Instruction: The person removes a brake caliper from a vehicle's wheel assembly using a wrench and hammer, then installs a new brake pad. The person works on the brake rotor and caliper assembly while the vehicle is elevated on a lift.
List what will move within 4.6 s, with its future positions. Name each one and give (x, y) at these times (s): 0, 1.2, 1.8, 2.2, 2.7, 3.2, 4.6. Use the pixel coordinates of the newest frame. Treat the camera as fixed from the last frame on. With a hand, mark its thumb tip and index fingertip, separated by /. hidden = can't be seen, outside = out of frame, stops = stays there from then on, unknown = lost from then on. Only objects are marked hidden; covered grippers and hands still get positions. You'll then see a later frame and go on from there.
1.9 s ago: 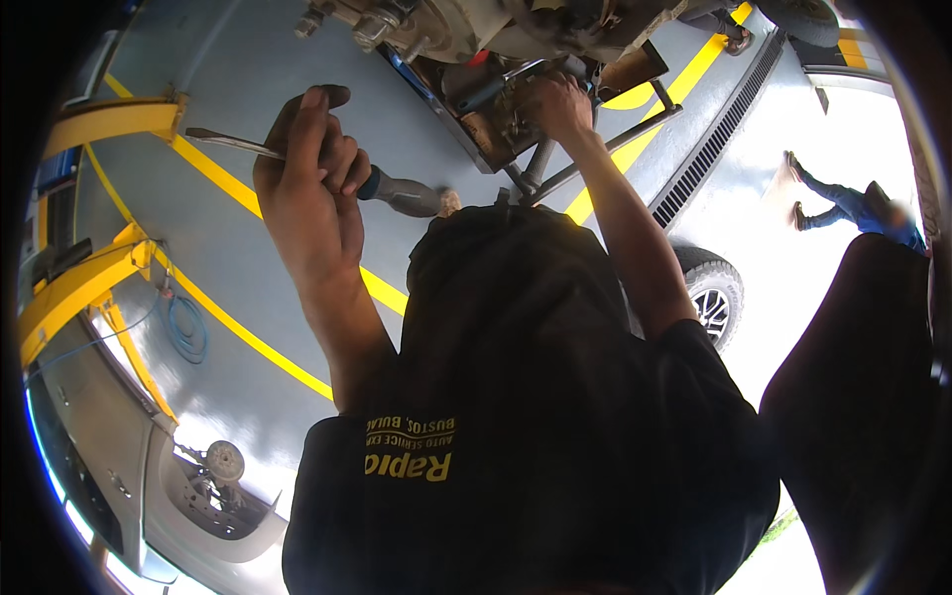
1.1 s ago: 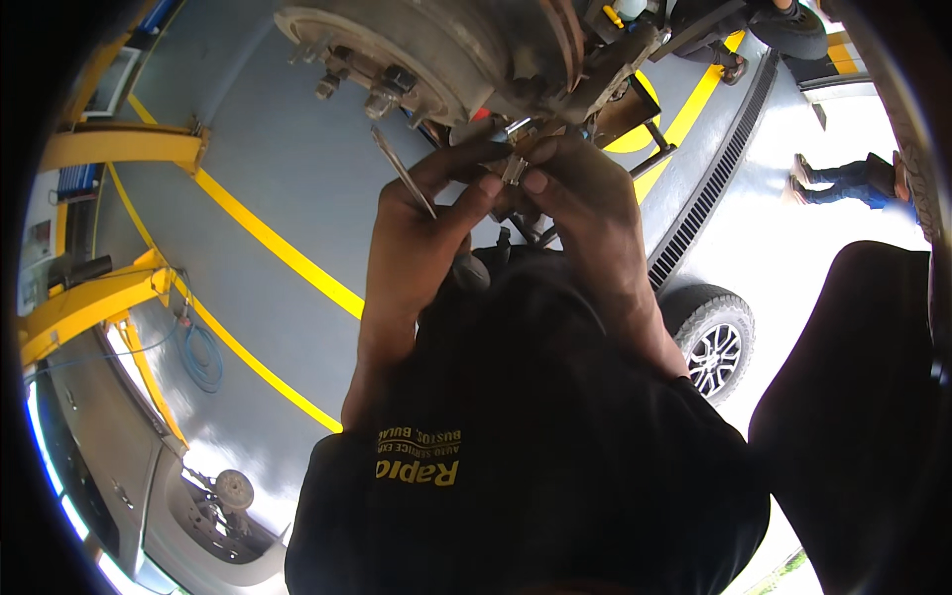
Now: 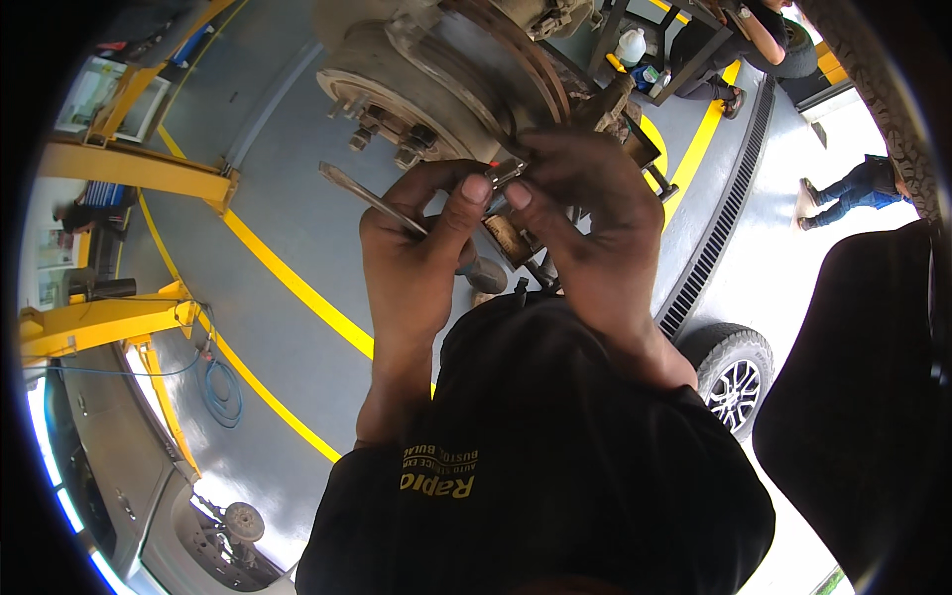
flathead screwdriver with dark handle: (416, 228) (372, 92) (375, 65) (381, 35) (406, 24) (385, 42) (415, 3)
small metal brake pad clip: (503, 177) (455, 39) (451, 30) (448, 32) (463, 26) (458, 28) (466, 27)
left hand: (478, 181)/(478, 179) (448, 59)/(433, 56) (456, 42)/(408, 16) (450, 38)/(388, 6) (455, 46)/(403, 24) (450, 48)/(385, 28) (463, 49)/(414, 23)
right hand: (518, 189)/(531, 152) (487, 42)/(464, 24) (490, 21)/(474, 15) (485, 25)/(474, 12) (498, 26)/(485, 14) (493, 27)/(480, 11) (494, 123)/(499, 90)

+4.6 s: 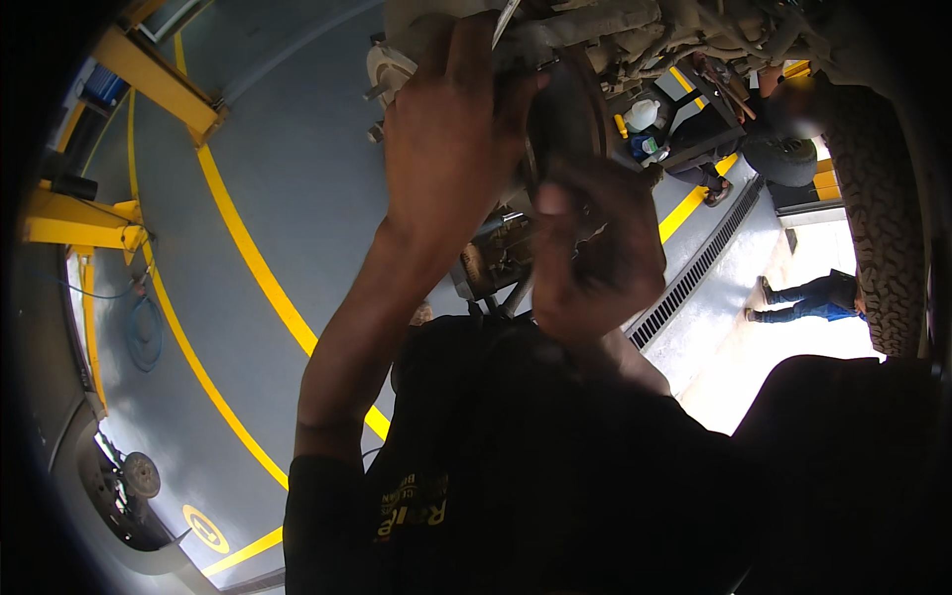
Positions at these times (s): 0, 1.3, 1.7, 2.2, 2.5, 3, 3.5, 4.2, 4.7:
flathead screwdriver with dark handle: (504, 22) (613, 365) (581, 240) (565, 216) (573, 212) (579, 206) (571, 202) (595, 192) (592, 190)
small metal brake pad clip: (541, 68) (526, 69) (520, 61) (513, 59) (523, 62) (528, 60) stops
left hand: (527, 88)/(494, 42) (494, 76)/(508, 17) (494, 71)/(495, 14) (484, 68)/(483, 56) (493, 68)/(494, 57) (503, 76)/(494, 70) (507, 71)/(478, 42) (508, 81)/(501, 10) (499, 77)/(486, 47)
right hand: (543, 184)/(566, 158) (610, 358)/(583, 311) (573, 290)/(597, 226) (570, 261)/(578, 207) (572, 256)/(582, 203) (581, 262)/(595, 209) (571, 258)/(583, 202) (603, 245)/(605, 193) (600, 246)/(605, 192)

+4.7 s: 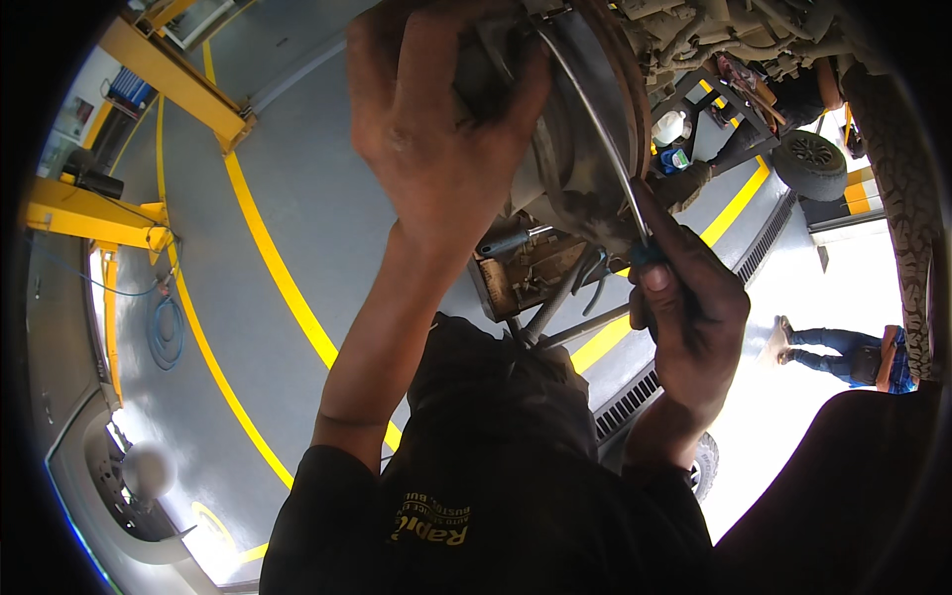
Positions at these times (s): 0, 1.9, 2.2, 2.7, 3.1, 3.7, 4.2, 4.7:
flathead screwdriver with dark handle: (631, 193) (655, 180) (656, 184) (665, 182) (683, 173) (677, 181) (657, 179) (637, 179)
small metal brake pad clip: (544, 18) (556, 19) (558, 19) (565, 21) (561, 26) (563, 20) (534, 15) (541, 17)
left hand: (514, 51)/(490, 7) (516, 34)/(501, 2) (512, 39)/(494, 6) (525, 37)/(513, 5) (521, 48)/(509, 12) (528, 52)/(508, 20) (501, 50)/(490, 41) (520, 53)/outside
right hand: (641, 263)/(647, 196) (671, 250)/(676, 185) (666, 254)/(671, 191) (680, 245)/(686, 182) (712, 239)/(699, 167) (695, 253)/(696, 184) (671, 251)/(675, 183) (636, 253)/(650, 184)

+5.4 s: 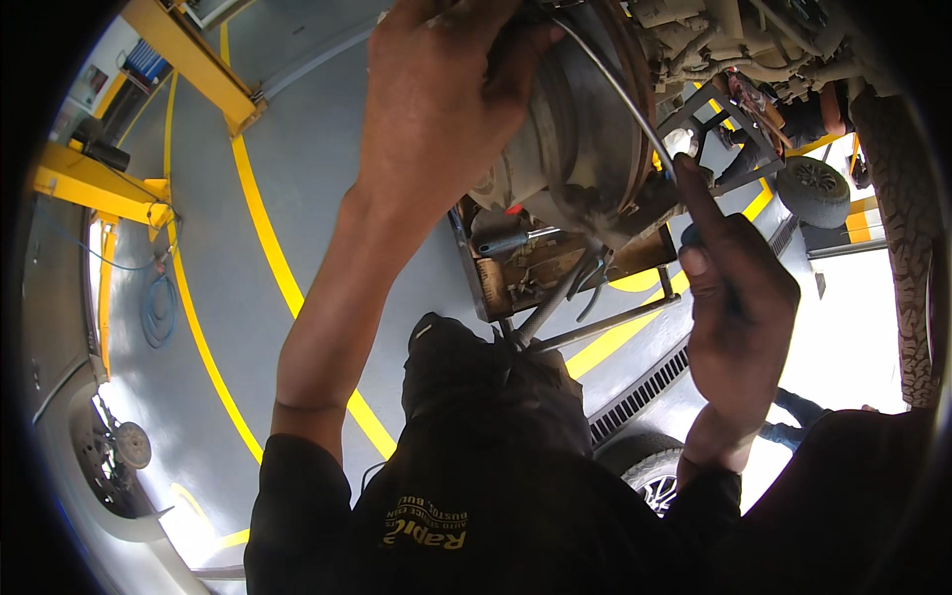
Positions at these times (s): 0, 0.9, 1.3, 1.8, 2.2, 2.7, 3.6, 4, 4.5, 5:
flathead screwdriver with dark handle: (666, 167) (639, 154) (626, 153) (613, 157) (626, 183) (647, 191) (636, 209) (616, 212) (643, 202) (672, 197)
left hand: (531, 34)/outside (508, 33)/outside (497, 27)/outside (493, 29)/outside (496, 24)/outside (503, 29)/outside (506, 34)/outside (502, 36)/outside (509, 27)/outside (507, 26)/outside
right hand: (688, 241)/(688, 173) (657, 243)/(647, 168) (638, 240)/(635, 191) (623, 247)/(621, 163) (609, 270)/(656, 173) (629, 287)/(676, 229) (626, 296)/(667, 234) (592, 293)/(641, 242) (627, 280)/(668, 232) (658, 280)/(697, 230)

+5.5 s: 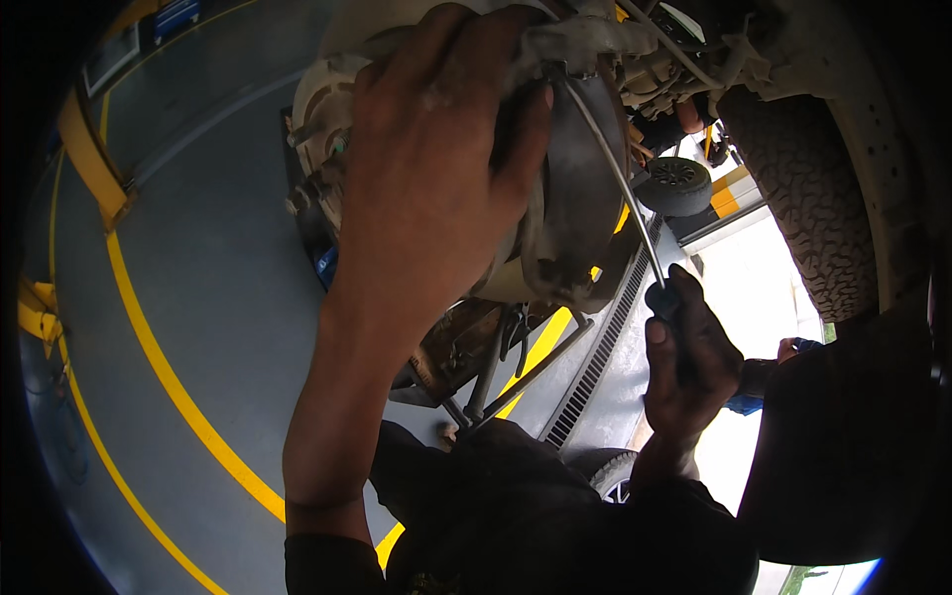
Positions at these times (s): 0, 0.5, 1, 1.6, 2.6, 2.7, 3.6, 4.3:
flathead screwdriver with dark handle: (650, 250) (647, 252) (661, 244) (652, 251) (654, 266) (650, 274) (678, 258) (685, 246)
small metal brake pad clip: (567, 73) (565, 76) (563, 70) (546, 73) (557, 81) (561, 80) (566, 72) (566, 72)
left hand: (533, 97)/(541, 29) (558, 91)/(574, 27) (526, 93)/(525, 10) (537, 96)/(542, 26) (553, 95)/(555, 20) (548, 95)/(566, 22) (514, 112)/(500, 16) (515, 115)/(517, 25)
right hand: (654, 314)/(675, 265) (650, 317)/(670, 270) (664, 314)/(685, 259) (657, 317)/(676, 266) (657, 329)/(680, 271) (651, 341)/(673, 285) (676, 327)/(694, 276) (688, 320)/(710, 268)

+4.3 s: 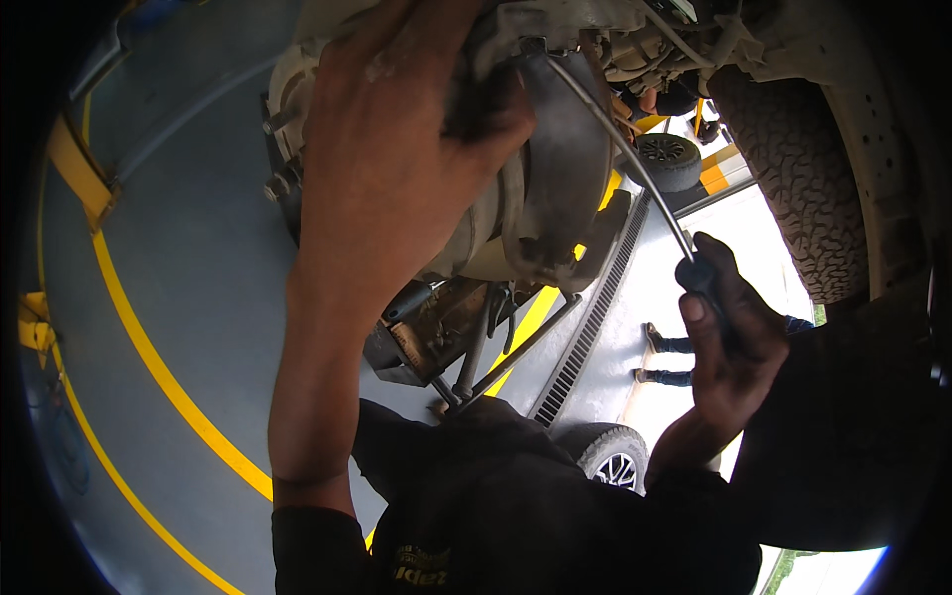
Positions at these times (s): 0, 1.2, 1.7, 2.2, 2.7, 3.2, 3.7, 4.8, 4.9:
flathead screwdriver with dark handle: (672, 226) (528, 319) (460, 378) (463, 304) (447, 282) (465, 280) (538, 397) hidden hidden
small metal brake pad clip: (547, 48) (547, 48) (547, 48) (547, 48) (546, 31) (573, 46) (608, 52) stops
left hand: (495, 93)/(497, 1) (484, 76)/outside (505, 60)/outside (491, 67)/outside (498, 41)/outside (502, 41)/outside (507, 67)/outside (538, 84)/(518, 25) (529, 94)/(504, 36)
right hand: (676, 301)/(698, 249) (529, 402)/(550, 355) (470, 435)/(492, 380) (502, 392)/(503, 330) (492, 366)/(495, 348) (507, 360)/(527, 304) (519, 399)/(563, 359) (478, 322)/(515, 316) (468, 342)/(494, 333)

